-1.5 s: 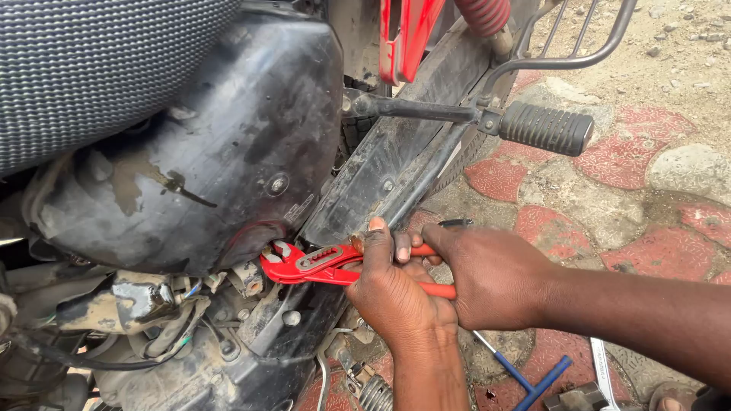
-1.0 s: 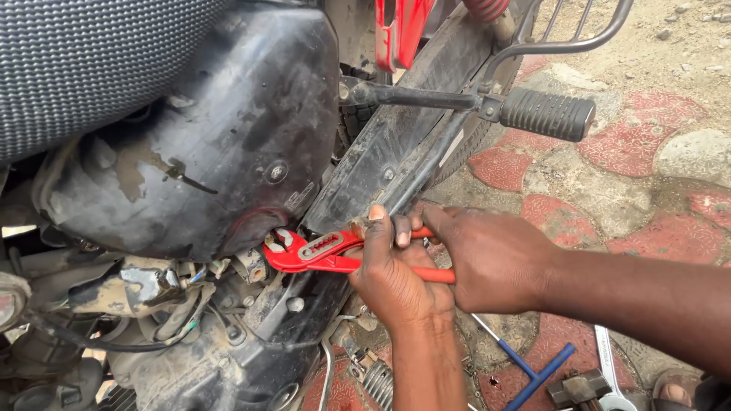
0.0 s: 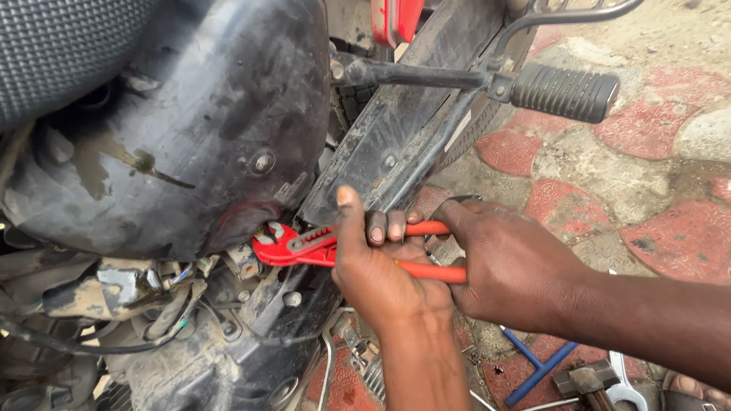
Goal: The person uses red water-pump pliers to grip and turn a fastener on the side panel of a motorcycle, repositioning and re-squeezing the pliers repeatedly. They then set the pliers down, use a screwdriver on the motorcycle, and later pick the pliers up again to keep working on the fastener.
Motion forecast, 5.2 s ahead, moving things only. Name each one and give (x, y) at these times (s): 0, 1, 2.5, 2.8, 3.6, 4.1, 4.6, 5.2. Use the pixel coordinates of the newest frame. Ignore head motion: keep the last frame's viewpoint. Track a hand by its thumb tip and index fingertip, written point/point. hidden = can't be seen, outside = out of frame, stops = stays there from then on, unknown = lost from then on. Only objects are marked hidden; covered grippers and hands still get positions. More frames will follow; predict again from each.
red water-pump pliers: (337, 248) (340, 248) (351, 259) (348, 257) (348, 257) (356, 253) (355, 254) (344, 252)
left hand: (335, 195)/(355, 212) (376, 199)/(372, 218) (332, 231)/(367, 231) (346, 230)/(368, 214) (317, 223)/(355, 237) (317, 225)/(356, 229) (324, 225)/(360, 224) (322, 217)/(351, 237)
right hand: (452, 275)/(449, 229) (431, 271)/(454, 220) (440, 298)/(430, 217) (442, 291)/(428, 212) (455, 298)/(436, 214) (441, 290)/(429, 202) (442, 297)/(431, 220) (432, 282)/(424, 207)

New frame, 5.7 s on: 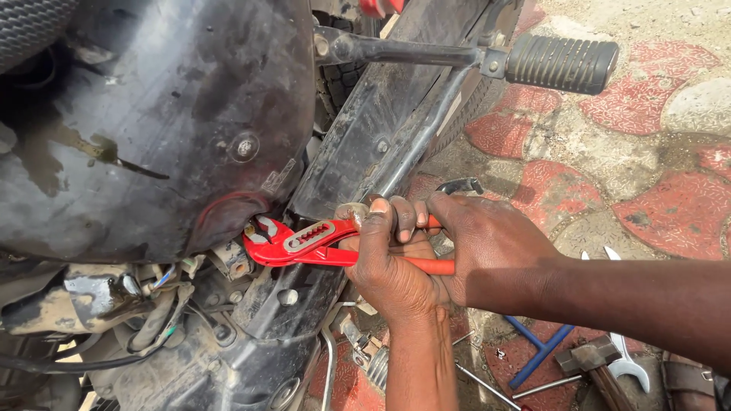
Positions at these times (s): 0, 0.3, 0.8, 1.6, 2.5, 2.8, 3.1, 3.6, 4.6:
red water-pump pliers: (340, 243) (337, 247) (338, 245) (324, 245) (339, 259) (334, 265) (336, 252) (348, 242) (336, 238)
left hand: (386, 203)/(368, 218) (384, 212)/(364, 227) (385, 212)/(366, 228) (364, 207)/(347, 223) (306, 235)/(353, 207) (296, 234)/(345, 221) (313, 223)/(352, 219) (373, 201)/(382, 203) (354, 189)/(373, 226)
right hand: (398, 296)/(425, 220) (404, 292)/(419, 246) (407, 292)/(427, 242) (431, 263)/(432, 209) (425, 304)/(420, 232) (432, 326)/(424, 233) (434, 302)/(423, 216) (422, 292)/(432, 228) (433, 253)/(445, 193)

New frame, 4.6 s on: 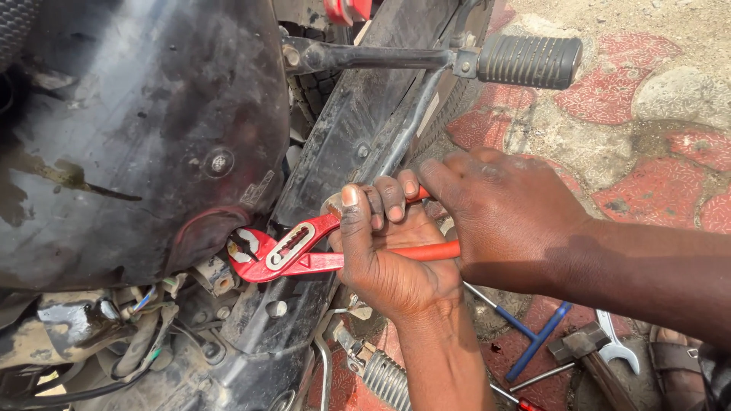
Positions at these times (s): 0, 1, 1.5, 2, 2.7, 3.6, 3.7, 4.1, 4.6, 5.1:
red water-pump pliers: (329, 242) (327, 250) (316, 245) (314, 262) (344, 280) (276, 379) (273, 386) (250, 371) (257, 384) outside
left hand: (344, 190)/(367, 228) (323, 197)/(352, 227) (343, 196)/(348, 229) (326, 209)/(347, 251) (384, 252)/(365, 261) (323, 361)/(273, 379) (325, 386)/(261, 404) (303, 404)/(215, 389) outside (282, 391)/outside
right hand: (431, 251)/(440, 189) (441, 291)/(433, 220) (428, 259)/(426, 194) (456, 229)/(450, 183) (435, 330)/(414, 250) outside outside outside outside outside

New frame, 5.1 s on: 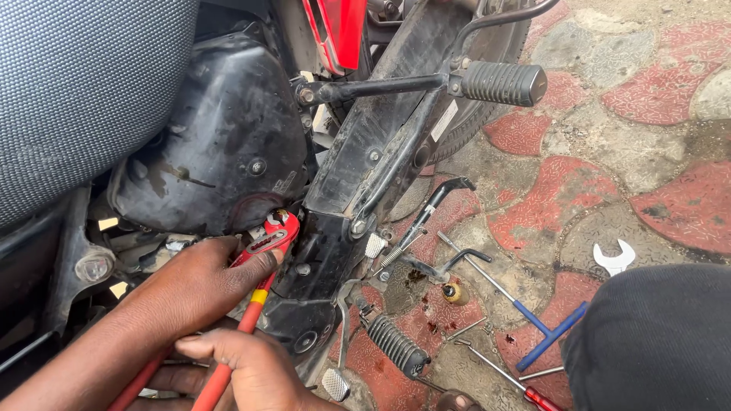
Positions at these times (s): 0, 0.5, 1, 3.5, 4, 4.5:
red water-pump pliers: (254, 285) (244, 289) (244, 290) (216, 280) (240, 289) (227, 289)
left hand: (280, 255)/(244, 271) (183, 360)/(175, 321) (173, 348)/(173, 317) unknown
right hand: (190, 344)/(160, 337) (200, 363)/(176, 332) (210, 302)/(178, 338) (188, 321)/(151, 296) (201, 324)/(177, 307) (199, 314)/(190, 310)

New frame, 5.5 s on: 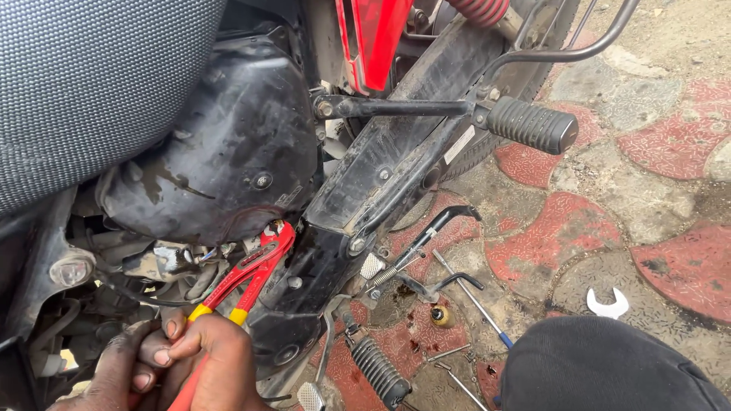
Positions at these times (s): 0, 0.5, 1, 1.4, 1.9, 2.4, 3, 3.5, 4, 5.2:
red water-pump pliers: (228, 304) (243, 303) (286, 318) (282, 255) (298, 245) (325, 242) (339, 242) (335, 234) (334, 222) (333, 228)
right hand: (184, 343)/(177, 334) (205, 347)/(207, 339) (257, 356)/(261, 338) (324, 293)/(327, 246) (368, 276)/(356, 237) (380, 279)/(373, 230) (396, 281)/(374, 235) (393, 263)/(376, 224) (410, 241)/(406, 192) (399, 243)/(390, 193)

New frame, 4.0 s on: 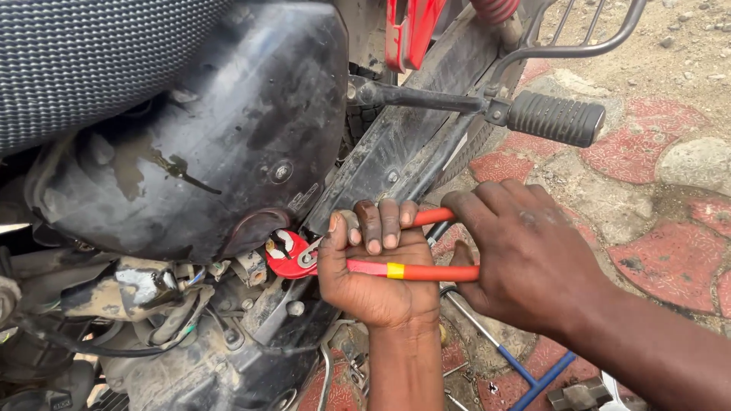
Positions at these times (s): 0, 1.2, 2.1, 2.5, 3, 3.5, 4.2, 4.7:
red water-pump pliers: (365, 251) (360, 260) (356, 258) (361, 256) (367, 257) (366, 263) (385, 266) (380, 257)
left hand: (335, 221)/(357, 249) (318, 244)/(361, 214) (308, 252)/(348, 195) (310, 245)/(352, 190) (316, 230)/(369, 237) (373, 215)/(409, 248) (394, 248)/(375, 190) (367, 244)/(363, 183)
right hand: (460, 271)/(454, 208) (447, 274)/(436, 209) (448, 284)/(435, 209) (451, 281)/(437, 203) (468, 294)/(460, 200) (470, 261)/(477, 221) (488, 293)/(466, 216) (476, 284)/(450, 206)

